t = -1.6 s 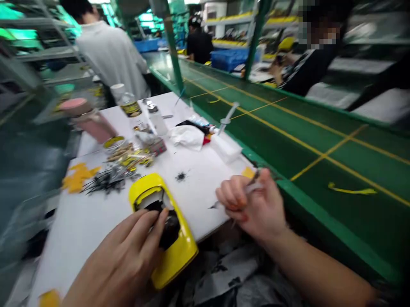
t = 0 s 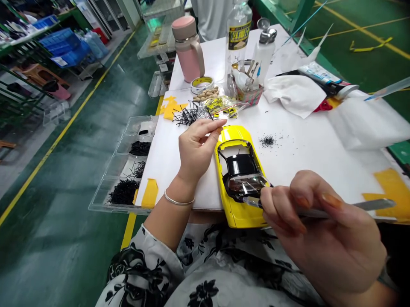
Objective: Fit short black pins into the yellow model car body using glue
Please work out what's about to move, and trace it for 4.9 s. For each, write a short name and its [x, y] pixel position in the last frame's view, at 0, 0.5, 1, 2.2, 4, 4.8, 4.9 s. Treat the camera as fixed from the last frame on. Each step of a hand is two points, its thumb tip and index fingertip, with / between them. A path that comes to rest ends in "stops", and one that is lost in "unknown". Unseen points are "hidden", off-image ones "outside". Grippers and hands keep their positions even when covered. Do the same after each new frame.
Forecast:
glue syringe with purple needle: [301, 210] [299, 211] hidden hidden outside [320, 179] [318, 180]
metal tweezers: [336, 211] [337, 214] [378, 210] [403, 167] outside [358, 170] [358, 170]
left hand: [221, 130]/[229, 122] [219, 129]/[228, 121] [219, 130]/[227, 121] [218, 131]/[225, 122] [219, 131]/[220, 123] [216, 131]/[215, 123] [216, 130]/[214, 122]
right hand: [323, 186]/[308, 213] [325, 185]/[309, 219] [386, 175]/[374, 209] outside/[405, 164] outside [355, 154]/[347, 172] [353, 155]/[346, 171]

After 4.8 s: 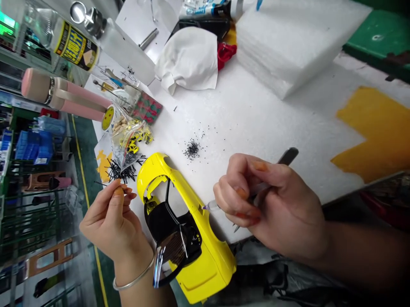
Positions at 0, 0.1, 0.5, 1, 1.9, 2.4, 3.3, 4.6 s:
glue syringe with purple needle: [247, 196] [247, 196] [245, 201] [246, 198] [246, 201] [307, 156] hidden hidden
metal tweezers: [266, 188] [267, 185] [272, 179] [274, 178] [277, 179] hidden hidden outside
left hand: [127, 188]/[118, 181] [127, 187]/[118, 181] [129, 188]/[119, 179] [130, 187]/[118, 179] [129, 186]/[118, 178] [121, 191]/[107, 187] outside outside
right hand: [253, 156]/[255, 196] [253, 156]/[255, 193] [252, 158]/[253, 181] [250, 158]/[251, 179] [253, 159]/[254, 181] unknown

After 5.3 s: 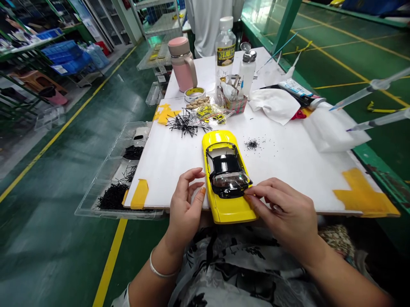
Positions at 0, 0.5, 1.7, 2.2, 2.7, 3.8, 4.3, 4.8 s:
metal tweezers: [275, 207] [268, 203] [270, 204] [346, 178] [305, 144] [296, 146] stops
left hand: [203, 186]/[201, 170] [210, 187]/[204, 168] [213, 188]/[198, 156] [219, 184]/[207, 161] [207, 171]/[198, 154] [202, 178]/[198, 168] [203, 178]/[201, 168] [203, 177]/[202, 168]
right hand: [250, 192]/[246, 194] [248, 191]/[243, 195] [256, 194]/[244, 192] [323, 164]/[300, 170] [275, 147]/[274, 146] [270, 147]/[268, 148] stops

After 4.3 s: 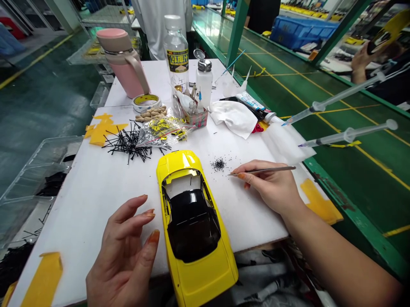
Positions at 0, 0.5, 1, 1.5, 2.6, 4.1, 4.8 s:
metal tweezers: [262, 171] [262, 172] [261, 173] [261, 174] [258, 172] [237, 172] [253, 171]
left hand: [158, 233]/[151, 220] [158, 231]/[155, 219] [160, 231]/[158, 221] [160, 233]/[158, 222] [162, 228]/[158, 217] stops
right hand: [238, 173]/[235, 173] [236, 174]/[233, 174] [236, 176]/[232, 176] [236, 176]/[231, 176] [236, 177]/[233, 179] [221, 194]/[221, 192] [230, 190]/[229, 187]

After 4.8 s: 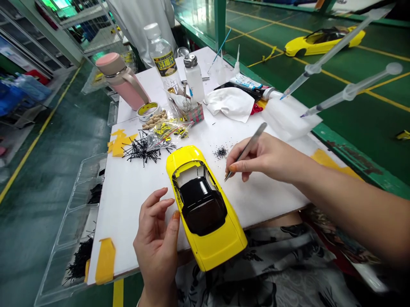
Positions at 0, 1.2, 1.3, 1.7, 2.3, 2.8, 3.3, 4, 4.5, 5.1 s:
metal tweezers: [246, 151] [232, 179] [232, 179] [233, 178] [231, 178] [231, 178] [232, 177] [250, 172] [248, 169] [256, 171]
left hand: [177, 211]/[174, 203] [178, 212]/[174, 203] [178, 212]/[174, 203] [178, 212]/[174, 203] [177, 211]/[174, 203] [178, 211]/[175, 203] [177, 211]/[174, 203] [153, 175]/[157, 168] [169, 137]/[171, 140] [238, 196]/[252, 170]
right hand: [228, 172]/[228, 170] [226, 185]/[235, 196] [226, 186]/[235, 196] [226, 185]/[233, 194] [225, 184]/[230, 192] [225, 184]/[229, 192] [226, 184]/[229, 192] [233, 177]/[235, 187] [232, 174]/[235, 185] [239, 191]/[219, 191]

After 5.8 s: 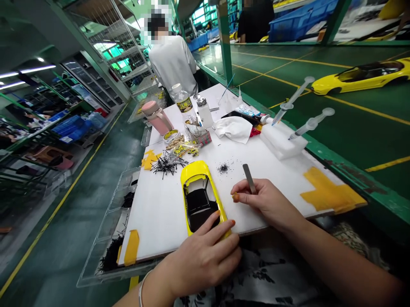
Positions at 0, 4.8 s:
yellow model car body: [204, 205] [295, 212]
metal tweezers: [250, 182] [265, 168]
left hand: [233, 254]/[239, 253] [116, 177]/[120, 172]
right hand: [230, 196]/[230, 194] [252, 185]/[290, 189]

